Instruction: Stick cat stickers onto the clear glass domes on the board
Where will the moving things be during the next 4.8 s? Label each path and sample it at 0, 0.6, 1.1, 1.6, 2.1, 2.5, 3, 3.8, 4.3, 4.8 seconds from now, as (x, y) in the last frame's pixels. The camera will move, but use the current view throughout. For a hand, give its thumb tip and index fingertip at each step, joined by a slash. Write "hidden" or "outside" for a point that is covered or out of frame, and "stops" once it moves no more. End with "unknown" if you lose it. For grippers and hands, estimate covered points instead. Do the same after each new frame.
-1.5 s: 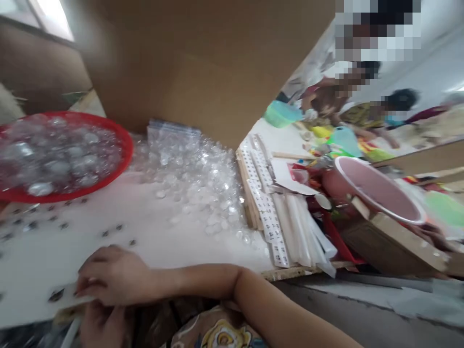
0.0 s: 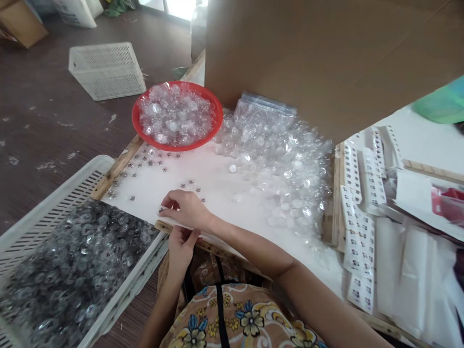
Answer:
white cat sticker strip: (190, 228) (169, 217) (169, 217) (198, 226) (198, 226) (196, 227) (193, 228) (182, 244) (198, 231) (183, 196)
left hand: (200, 227)/(192, 227) (198, 230)/(192, 227) (199, 230)/(193, 228) (202, 227)/(195, 224) (203, 227)/(195, 225) (201, 228)/(194, 225) (201, 230)/(192, 226) (205, 240)/(200, 239) (191, 223)/(186, 215) (208, 228)/(208, 220)
right hand: (162, 213)/(165, 207) (167, 208)/(166, 209) (167, 210)/(165, 213) (222, 168)/(221, 168) (219, 171)/(214, 171) (190, 185)/(189, 172) (177, 201)/(169, 188) (218, 241)/(214, 228) (213, 246)/(205, 230) (214, 226)/(215, 227)

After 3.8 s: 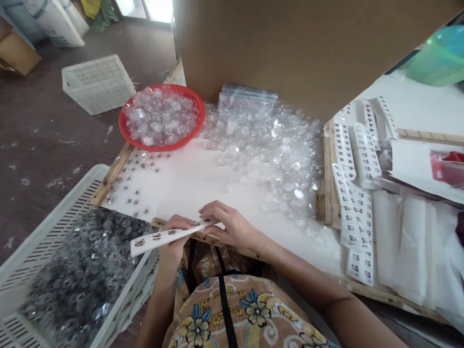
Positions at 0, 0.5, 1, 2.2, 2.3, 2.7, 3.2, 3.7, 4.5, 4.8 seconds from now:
white cat sticker strip: (171, 235) (187, 222) (169, 191) (160, 217) (160, 215) (155, 220) (142, 229) (143, 236) (143, 252) (143, 256)
left hand: (193, 229)/(188, 229) (178, 215)/(175, 209) (194, 218)/(197, 212) (183, 220)/(180, 216) (183, 218)/(180, 214) (179, 221)/(176, 216) (168, 227)/(165, 222) (169, 235)/(166, 229) (169, 252)/(166, 243) (168, 255)/(165, 246)
right hand: (205, 229)/(201, 218) (201, 234)/(195, 221) (203, 217)/(205, 218) (229, 186)/(228, 176) (221, 191)/(218, 183) (208, 204)/(207, 198) (199, 215)/(193, 212) (211, 200)/(206, 198) (221, 186)/(215, 185) (245, 236)/(243, 233)

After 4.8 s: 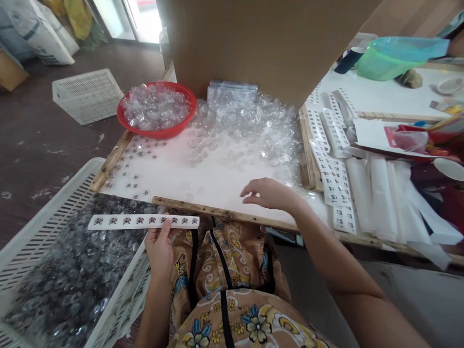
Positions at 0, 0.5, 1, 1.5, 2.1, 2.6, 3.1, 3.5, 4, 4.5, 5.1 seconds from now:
white cat sticker strip: (145, 222) (146, 231) (147, 242) (155, 238) (156, 225) (163, 219) (164, 223) (158, 222) (154, 224) (159, 224) (162, 229)
left hand: (169, 220)/(165, 216) (173, 232)/(168, 225) (172, 243)/(168, 235) (178, 239)/(175, 232) (178, 226)/(175, 224) (185, 220)/(182, 217) (183, 223)/(180, 219) (180, 222)/(176, 219) (177, 224)/(173, 220) (182, 226)/(178, 222) (181, 230)/(177, 224)
right hand: (240, 200)/(238, 199) (201, 187)/(197, 185) (191, 200)/(187, 200) (209, 180)/(207, 177) (185, 160)/(182, 152) (216, 183)/(208, 179) (193, 173)/(184, 165) (216, 171)/(208, 163) (227, 182)/(225, 179) (230, 199)/(227, 192) (227, 199)/(225, 193)

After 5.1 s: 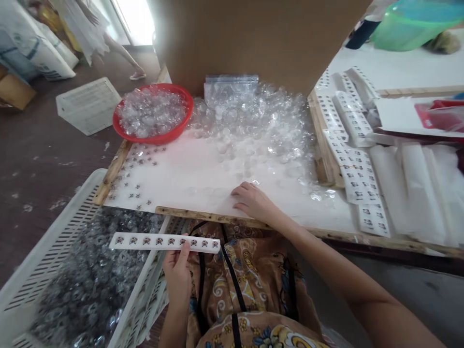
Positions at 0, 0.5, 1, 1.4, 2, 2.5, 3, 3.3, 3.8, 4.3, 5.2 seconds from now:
white cat sticker strip: (166, 243) (166, 242) (165, 241) (162, 240) (165, 243) (170, 248) (170, 248) (163, 247) (162, 243) (163, 240) (166, 253)
left hand: (186, 243)/(183, 235) (188, 241)/(185, 234) (184, 240)/(183, 235) (183, 239)/(181, 233) (184, 240)/(184, 236) (179, 247)/(183, 242) (180, 249)/(183, 243) (181, 246)/(182, 239) (182, 242)/(181, 237) (184, 241)/(183, 235) (177, 252)/(183, 247)
right hand: (233, 204)/(231, 197) (228, 190)/(227, 180) (237, 177)/(233, 172) (218, 175)/(214, 167) (216, 182)/(213, 181) (212, 183)/(209, 182) (223, 185)/(218, 184) (226, 183)/(216, 177) (229, 179)/(224, 180) (229, 169)/(227, 170) (219, 174)/(216, 178)

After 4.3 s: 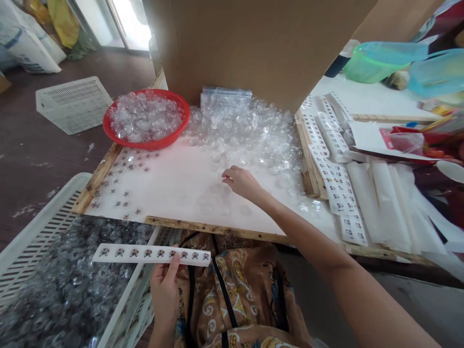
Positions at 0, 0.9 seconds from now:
white cat sticker strip: (153, 254) (156, 268)
left hand: (176, 255)/(175, 248) (170, 268)/(175, 261)
right hand: (224, 179)/(221, 179) (213, 183)/(210, 188)

